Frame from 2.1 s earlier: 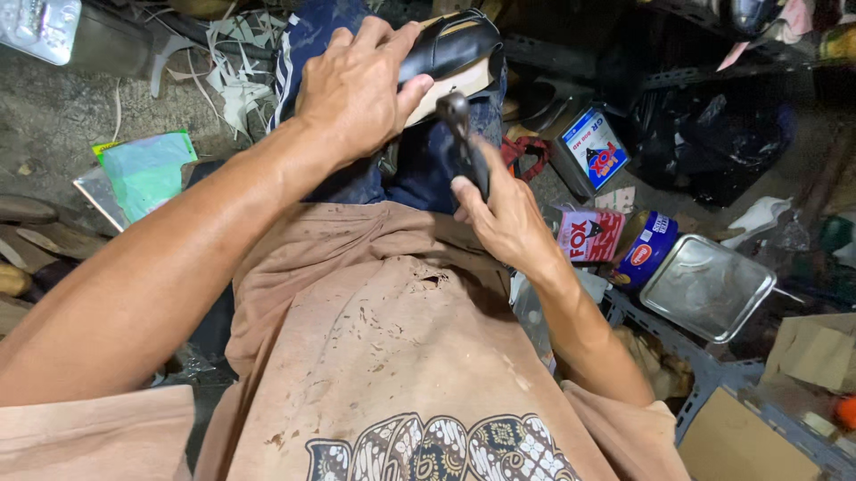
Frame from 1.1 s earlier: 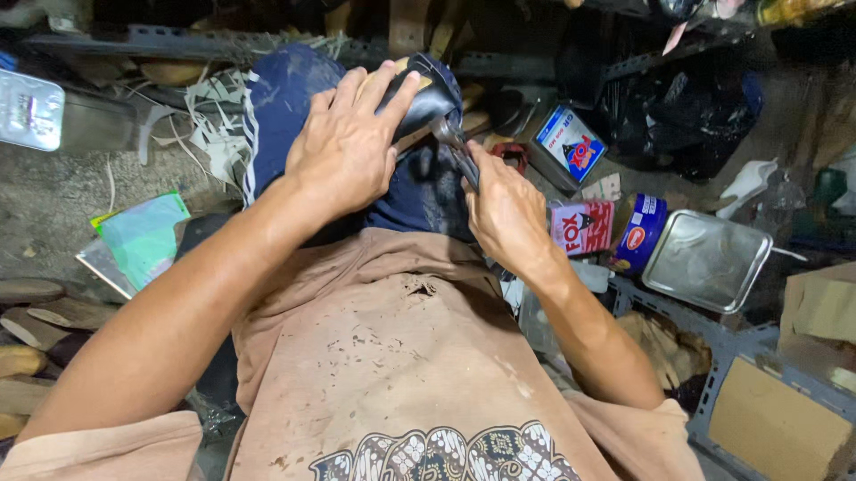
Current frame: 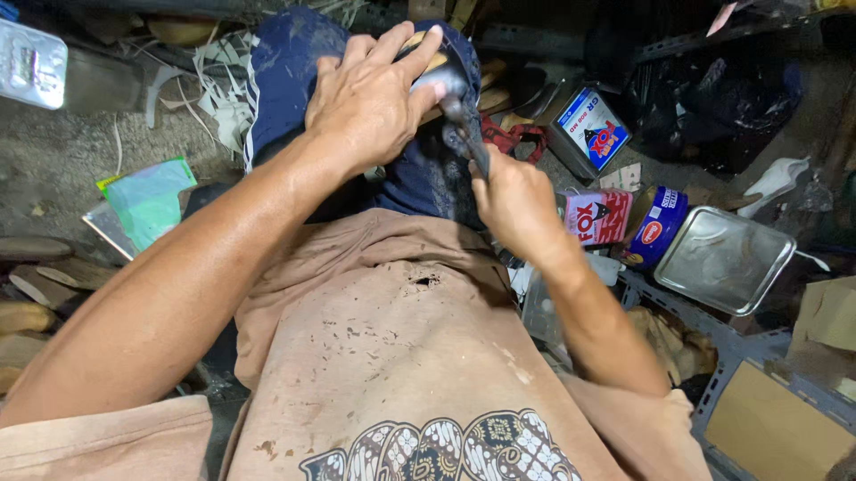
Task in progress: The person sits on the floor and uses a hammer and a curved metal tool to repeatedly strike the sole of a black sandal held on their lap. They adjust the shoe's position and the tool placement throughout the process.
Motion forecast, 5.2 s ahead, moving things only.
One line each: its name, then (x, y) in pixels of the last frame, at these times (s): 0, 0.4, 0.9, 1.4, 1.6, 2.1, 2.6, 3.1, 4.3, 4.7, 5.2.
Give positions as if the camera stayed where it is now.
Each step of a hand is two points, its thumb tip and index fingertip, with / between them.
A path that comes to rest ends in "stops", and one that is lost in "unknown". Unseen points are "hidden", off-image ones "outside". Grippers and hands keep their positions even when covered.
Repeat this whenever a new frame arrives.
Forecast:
black sandal on a wooden last: (425, 75) (414, 77) (405, 88) (410, 84) (399, 88) (375, 100) (376, 108) (381, 100) (397, 94) (406, 103) (397, 125)
metal lasting pincers: (471, 136) (469, 84) (449, 108) (467, 133) (522, 212) (413, 194) (410, 167) (415, 175) (443, 152) (440, 176) (464, 248)
left hand: (442, 88)/(436, 29) (427, 70)/(431, 14) (410, 95)/(435, 20) (402, 124)/(412, 24) (369, 132)/(373, 68) (337, 154)/(329, 88) (328, 149)/(331, 104) (353, 143)/(348, 89) (373, 136)/(363, 80) (398, 138)/(379, 73) (376, 116)/(385, 114)
right hand: (476, 179)/(481, 171) (475, 145)/(498, 98) (462, 157)/(467, 92) (457, 166)/(474, 100) (524, 204)/(487, 174) (419, 222)/(408, 195) (441, 201)/(427, 164) (438, 207)/(436, 187) (461, 176)/(460, 165) (456, 202)/(457, 191) outside

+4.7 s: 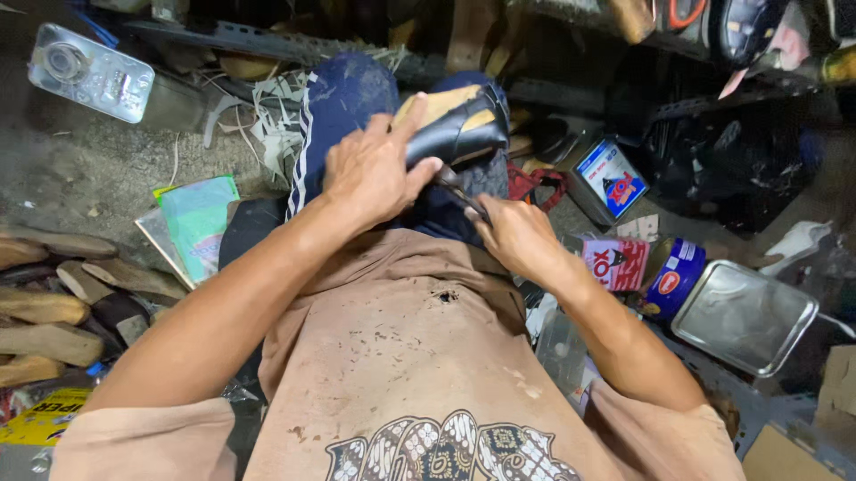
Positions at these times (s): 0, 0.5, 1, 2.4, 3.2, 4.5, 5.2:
black sandal on a wooden last: (441, 131) (430, 151) (432, 146) (440, 155) (444, 128) (399, 137) (390, 141)
metal lasting pincers: (465, 200) (484, 274) stops
wooden-handled cobbler's hammer: (631, 17) outside (501, 118) (464, 128) (478, 194) (450, 178) (347, 196)
left hand: (431, 161)/(419, 105) (413, 141)/(420, 141) (426, 147)/(411, 151) (441, 158)/(415, 137) (453, 196)/(408, 133) (369, 186)/(365, 141) (372, 191)/(364, 147)
right hand: (479, 224)/(480, 215) outside (479, 128)/(476, 98) (455, 150)/(449, 137) (452, 191)/(460, 190) (454, 193)/(459, 216) (371, 195)/(389, 187)

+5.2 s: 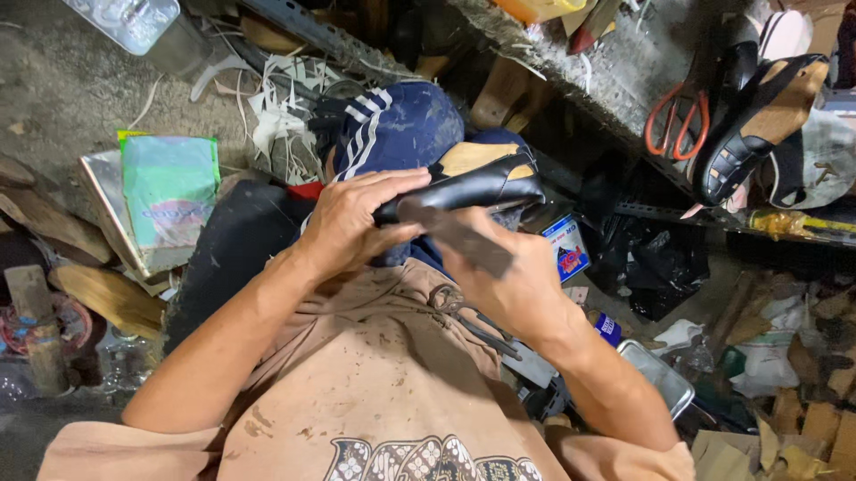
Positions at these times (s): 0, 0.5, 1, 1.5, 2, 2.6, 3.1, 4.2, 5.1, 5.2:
black sandal on a wooden last: (459, 184) (455, 183) (453, 184) (479, 203) (478, 211) (473, 202) (476, 208) (512, 253) (462, 186) (460, 181)
wooden-handled cobbler's hammer: (457, 238) (462, 237) (562, 211) (594, 246) (654, 203) (708, 110) (603, 181) (672, 95) stops
left hand: (426, 224)/(433, 182) (417, 224)/(426, 180) (420, 224)/(428, 182) (423, 251)/(435, 222) (421, 253)/(435, 228) (423, 247)/(428, 205) (429, 256)/(433, 219) (486, 290)/(501, 232) (442, 213)/(450, 182) (451, 210)/(452, 190)
right hand: (445, 233)/(458, 229) (449, 231)/(461, 226) (546, 210)/(556, 206) (567, 238)/(565, 226) (600, 210)/(597, 202) (676, 126)/(669, 142) (571, 201)/(580, 208) (531, 216)/(536, 194) (464, 213)/(481, 187) (472, 200)/(477, 184)

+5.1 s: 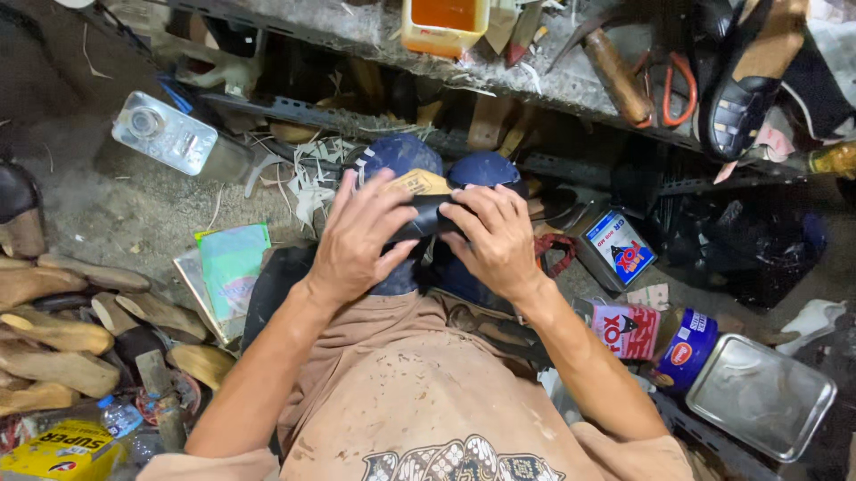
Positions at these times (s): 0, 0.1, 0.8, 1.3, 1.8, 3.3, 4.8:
black sandal on a wooden last: (428, 208) (424, 204) (432, 228) (432, 202) (438, 200) (449, 189) (458, 195)
metal lasting pincers: (498, 334) (498, 334) (488, 334) (456, 291) (452, 267) (456, 251) (478, 264)
left hand: (417, 236)/(413, 208) (421, 232)/(418, 214) (394, 253)/(379, 206) (408, 237)/(408, 197) (407, 232)/(411, 199) (408, 231)/(420, 181) (421, 223)/(428, 177)
right hand: (439, 232)/(444, 205) (441, 218)/(440, 203) (504, 338)/(510, 330) (455, 306)/(456, 317) (455, 291)/(451, 277) (463, 272)/(467, 254) (472, 281)/(474, 267)

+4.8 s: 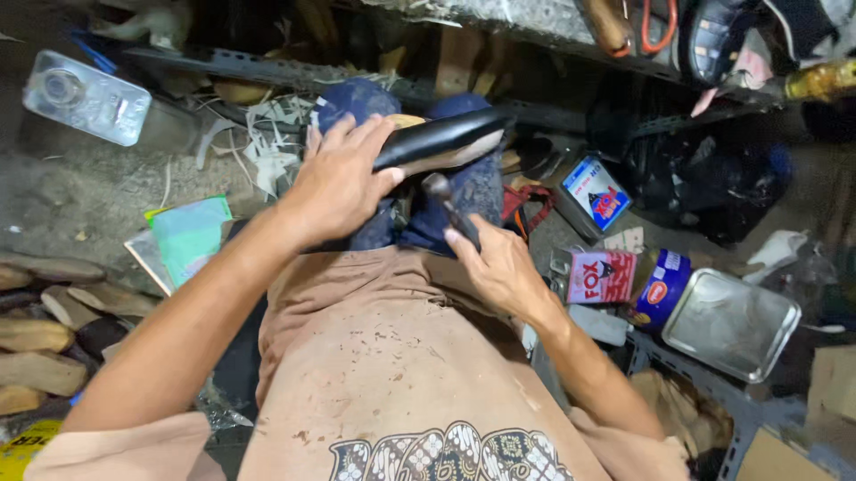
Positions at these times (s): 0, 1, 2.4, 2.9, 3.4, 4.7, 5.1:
black sandal on a wooden last: (431, 142) (446, 144) (440, 133) (444, 138) (447, 122) (416, 143) (405, 149)
metal lasting pincers: (457, 216) (480, 209) (501, 175) (491, 194) (491, 165) (469, 253) (469, 253)
wooden-handled cobbler's hammer: (605, 24) (605, 24) (605, 24) (605, 24) (605, 24) (580, 69) (515, 139)
left hand: (393, 176)/(396, 124) (415, 173)/(431, 134) (426, 166)/(433, 114) (438, 175)/(441, 122) (432, 151)/(438, 100) (443, 132)/(454, 120) (436, 138)/(448, 121)
right hand: (453, 235)/(454, 221) (492, 232)/(490, 204) (498, 197)/(510, 189) (489, 209)/(504, 199) (496, 183)/(507, 173) (548, 105)/(545, 88) (494, 145)/(491, 146)

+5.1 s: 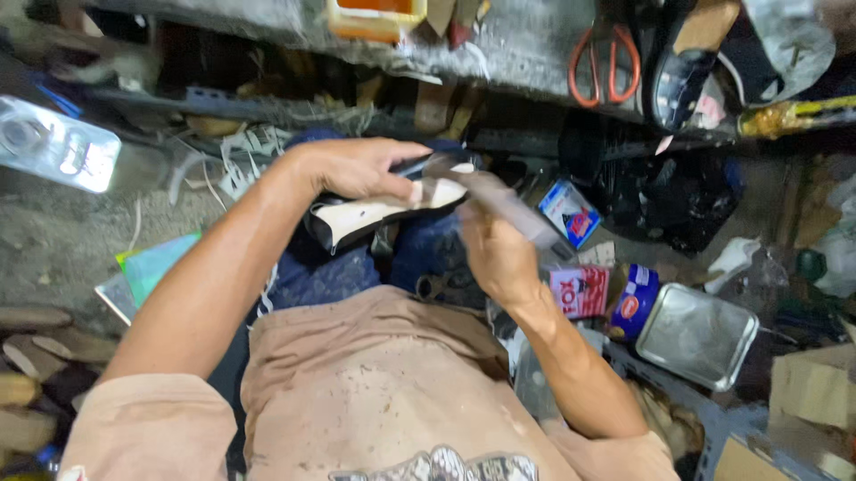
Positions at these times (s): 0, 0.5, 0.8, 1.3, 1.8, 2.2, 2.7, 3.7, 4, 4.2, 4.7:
black sandal on a wooden last: (391, 206) (395, 206) (394, 208) (398, 214) (399, 215) (407, 207) (401, 218) (419, 210) (411, 215) (411, 211) (422, 213)
wooden-handled cobbler's hammer: (498, 207) (467, 214) (499, 194) (509, 201) (454, 244) (409, 245) (473, 218) (566, 240) (502, 226) (529, 228) (547, 173)
left hand: (420, 197)/(430, 175) (422, 207)/(435, 183) (420, 207)/(438, 182) (410, 165)/(417, 168) (415, 172)/(425, 173) (418, 174)/(431, 181) (420, 172)/(428, 184) (400, 269)/(387, 203) (400, 253)/(376, 201) (399, 253)/(374, 203) (406, 254)/(383, 202)
right hand: (477, 206)/(474, 206) (460, 215)/(461, 190) (442, 193)/(441, 185) (482, 208)/(478, 223) (405, 236)/(412, 245) (393, 257)/(392, 240) (432, 220)/(422, 204) (544, 242)/(529, 241) (496, 221)/(493, 206) (500, 214)/(495, 193) (533, 178)/(518, 173)

